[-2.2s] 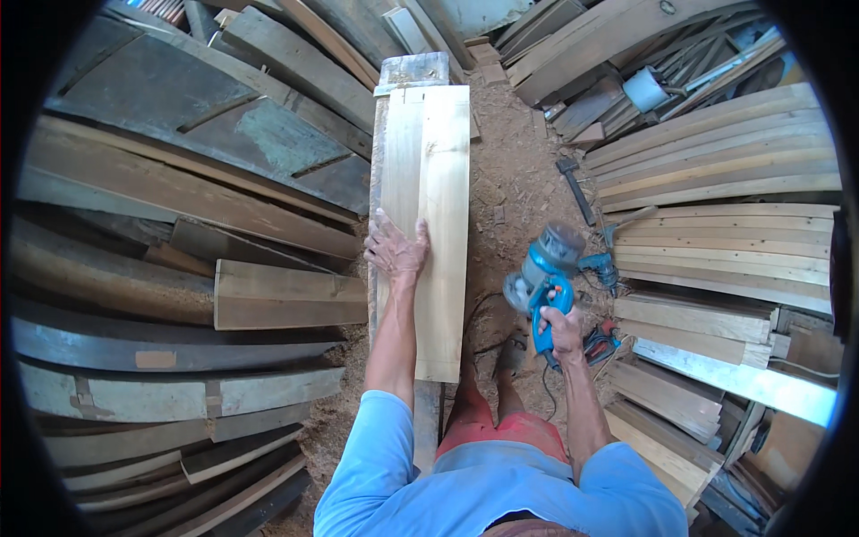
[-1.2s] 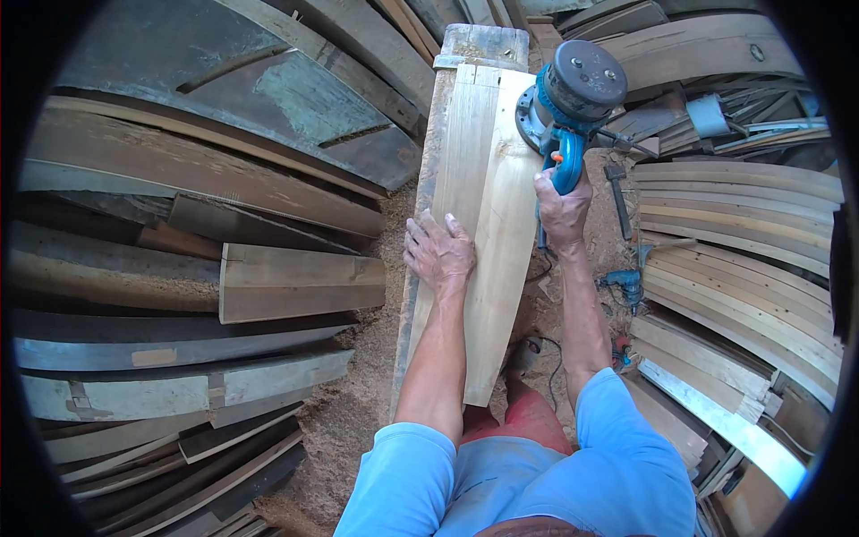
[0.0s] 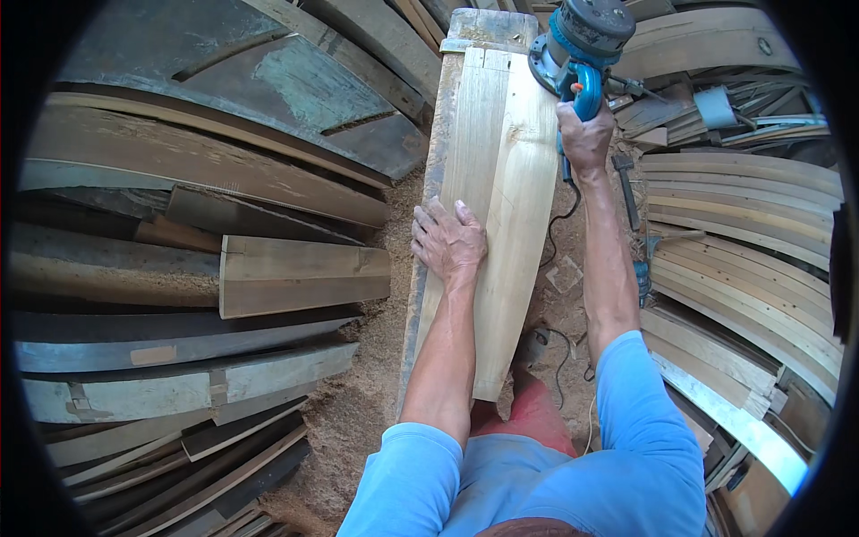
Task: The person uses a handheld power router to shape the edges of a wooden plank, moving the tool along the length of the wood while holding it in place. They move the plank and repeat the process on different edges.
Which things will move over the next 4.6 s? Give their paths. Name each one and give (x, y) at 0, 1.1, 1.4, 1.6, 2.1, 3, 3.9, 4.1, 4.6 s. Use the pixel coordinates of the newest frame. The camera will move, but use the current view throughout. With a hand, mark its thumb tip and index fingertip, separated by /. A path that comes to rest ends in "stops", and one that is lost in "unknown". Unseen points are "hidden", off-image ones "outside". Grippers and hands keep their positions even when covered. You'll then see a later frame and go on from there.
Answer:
blue power router: (581, 54) (580, 84) (580, 75) (580, 67) (575, 58) (579, 160) (582, 125) (584, 115) (583, 86)
right hand: (564, 100)/(574, 85) (555, 150)/(564, 132) (555, 133)/(566, 116) (557, 123)/(567, 105) (557, 82)/(567, 68) (534, 243)/(551, 223) (544, 204)/(558, 184) (547, 194)/(559, 176) (554, 156)/(563, 139)

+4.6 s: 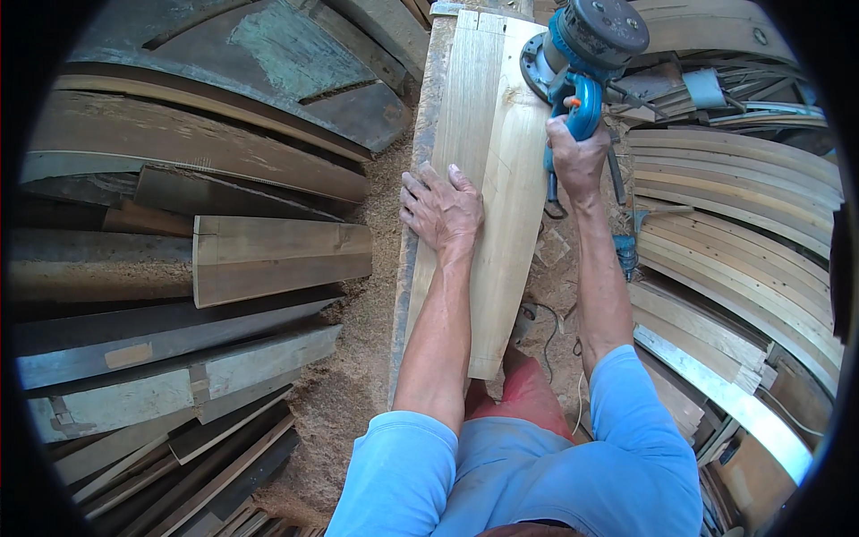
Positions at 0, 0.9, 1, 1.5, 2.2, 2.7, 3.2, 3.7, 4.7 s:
blue power router: (585, 51) (584, 94) (580, 135) (570, 168) (582, 122) (575, 64) (557, 234) (556, 223) (577, 102)
pale wooden plank: (485, 188) (477, 188) (478, 188) (477, 190) (478, 191) (477, 191) (470, 190) (471, 199) (475, 203)
left hand: (451, 171)/(418, 169) (445, 172)/(411, 171) (442, 171)/(412, 173) (442, 170)/(414, 170) (446, 170)/(413, 167) (445, 167)/(413, 167) (439, 164)/(413, 167) (429, 237)/(411, 238) (429, 237)/(410, 234)
right hand: (553, 121)/(562, 104) (554, 171)/(565, 153) (543, 225)/(555, 205) (518, 261)/(535, 239) (532, 209)/(549, 188) (554, 98)/(561, 80) (515, 326)/(529, 306) (504, 312)/(521, 293) (543, 164)/(556, 143)

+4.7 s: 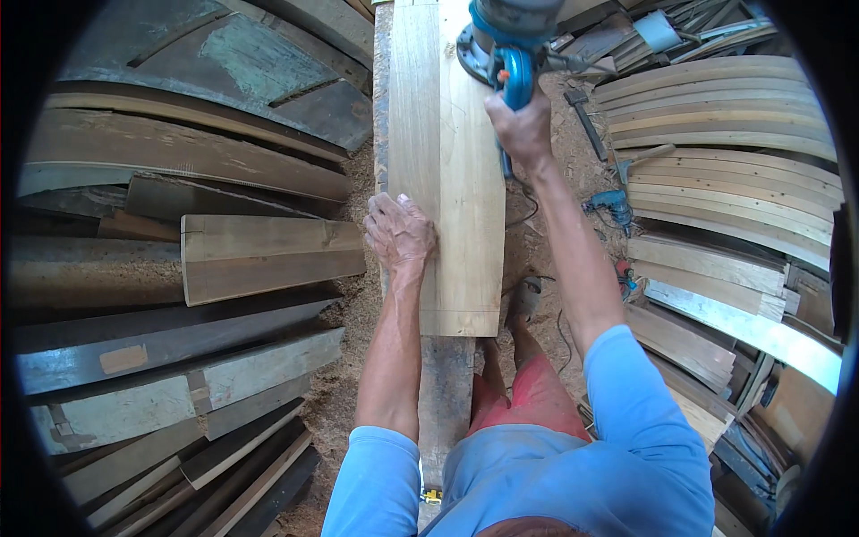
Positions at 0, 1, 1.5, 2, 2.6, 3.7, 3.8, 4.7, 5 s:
blue power router: (507, 34) (523, 239) (524, 209) (526, 174) (518, 88) (516, 91) (521, 145) (517, 256) (523, 236)
left hand: (403, 199)/(385, 202) (401, 195)/(385, 202) (401, 196)/(386, 202) (403, 196)/(385, 201) (401, 198)/(385, 202) (401, 196)/(385, 202) (400, 193)/(383, 198) (406, 245)/(387, 247) (407, 245)/(389, 247)
right hand: (492, 95)/(500, 76) (489, 329)/(499, 311) (486, 304)/(499, 282) (486, 279)/(500, 253) (490, 183)/(500, 159) (495, 183)/(503, 163) (497, 246)/(507, 224) (478, 346)/(490, 327) (479, 331)/(494, 309)

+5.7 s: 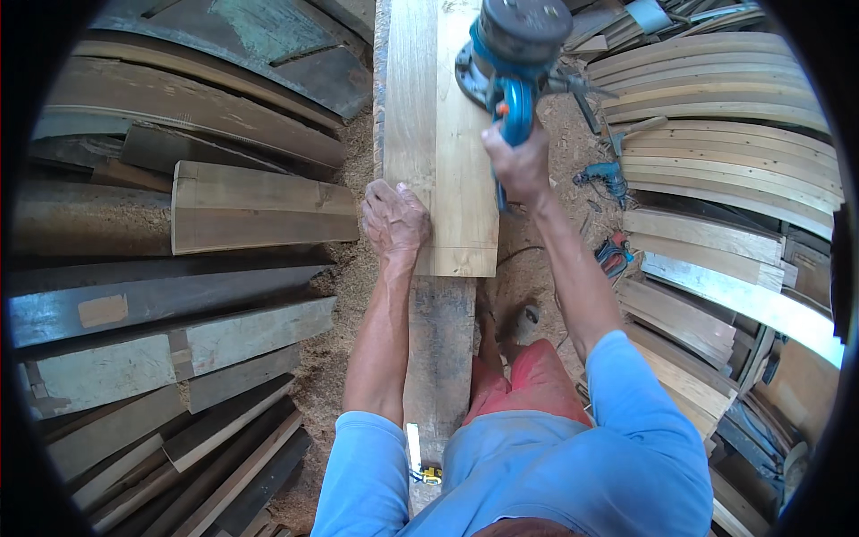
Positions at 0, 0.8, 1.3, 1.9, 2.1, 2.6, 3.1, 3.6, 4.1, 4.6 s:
blue power router: (514, 54) (525, 173) (509, 266) (515, 239) (515, 231) (518, 215) (516, 142) (511, 79) (505, 276) (500, 289)
pale wooden plank: (438, 121) (435, 122) (436, 125) (436, 133) (437, 134) stops
right hand: (488, 131)/(497, 111) (499, 282)/(508, 262) (472, 351)/(485, 333) (471, 333)/(484, 308) (472, 326)/(485, 301) (472, 316)/(487, 288) (480, 237)/(493, 216) (487, 149)/(498, 122) (476, 361)/(487, 341) (465, 367)/(478, 350)

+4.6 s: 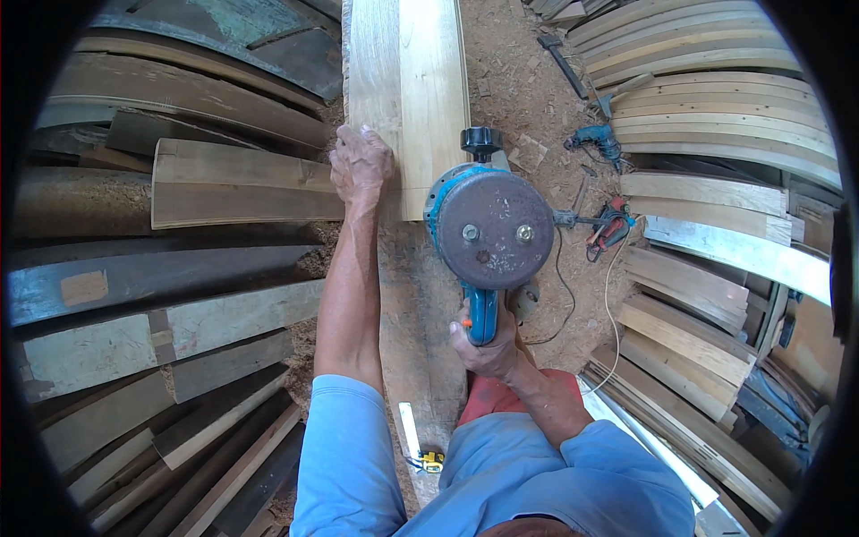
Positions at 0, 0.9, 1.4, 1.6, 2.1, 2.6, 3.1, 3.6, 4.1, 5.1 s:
blue power router: (487, 234) (471, 26) (477, 80) (483, 202) (484, 150) (458, 1) (478, 68) (483, 236) (482, 93) outside
pale wooden plank: (405, 91) (404, 91) (399, 91) (402, 81) (403, 78) (404, 91) (400, 93) (404, 70) (405, 61) (407, 46)
left hand: (369, 130)/(349, 138) (371, 130)/(352, 137) (367, 132)/(349, 141) (367, 129)/(350, 138) (369, 131)/(352, 140) (368, 132)/(351, 140) (366, 126)/(349, 138) (368, 125)/(344, 125) (373, 97)/(346, 92) (373, 49)/(353, 44)
right hand: (455, 326)/(468, 306) (452, 94)/(462, 69) (455, 191)/(463, 162) (456, 305)/(467, 282) (455, 260)/(469, 228) (442, 16)/(447, 5) (455, 172)/(463, 148) (454, 324)/(467, 308) (455, 197)/(468, 172) outside

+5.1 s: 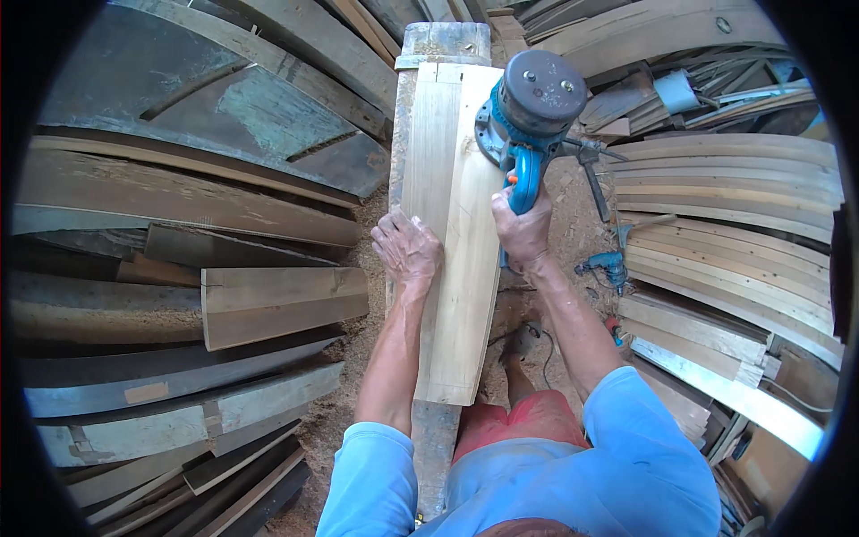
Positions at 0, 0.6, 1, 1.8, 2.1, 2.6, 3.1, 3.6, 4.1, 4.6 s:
blue power router: (529, 113) (530, 29) (582, 164) (571, 353) (574, 345) (575, 349) (564, 351) (556, 354) (554, 346) (549, 344)
pale wooden plank: (450, 226) (450, 225) (442, 225) (441, 231) (439, 246) (434, 320) (445, 362) (428, 373) (422, 380) (426, 351)
left hand: (417, 222)/(398, 210) (413, 226)/(392, 212) (407, 229)/(386, 214) (488, 264)/(443, 222) (475, 276)/(448, 224) (421, 359)/(409, 310) (419, 396)/(436, 364) (417, 392)/(439, 364) (430, 393)/(462, 373) (471, 326)/(473, 315)
right hand: (499, 198)/(509, 179) (517, 65)/(520, 54) (587, 160)/(584, 170) (576, 351)/(575, 355) (579, 348)/(577, 353) (581, 347)/(579, 352) (574, 351)/(573, 357) (575, 348)/(574, 356) (571, 339)/(571, 344) (565, 342)/(565, 348)

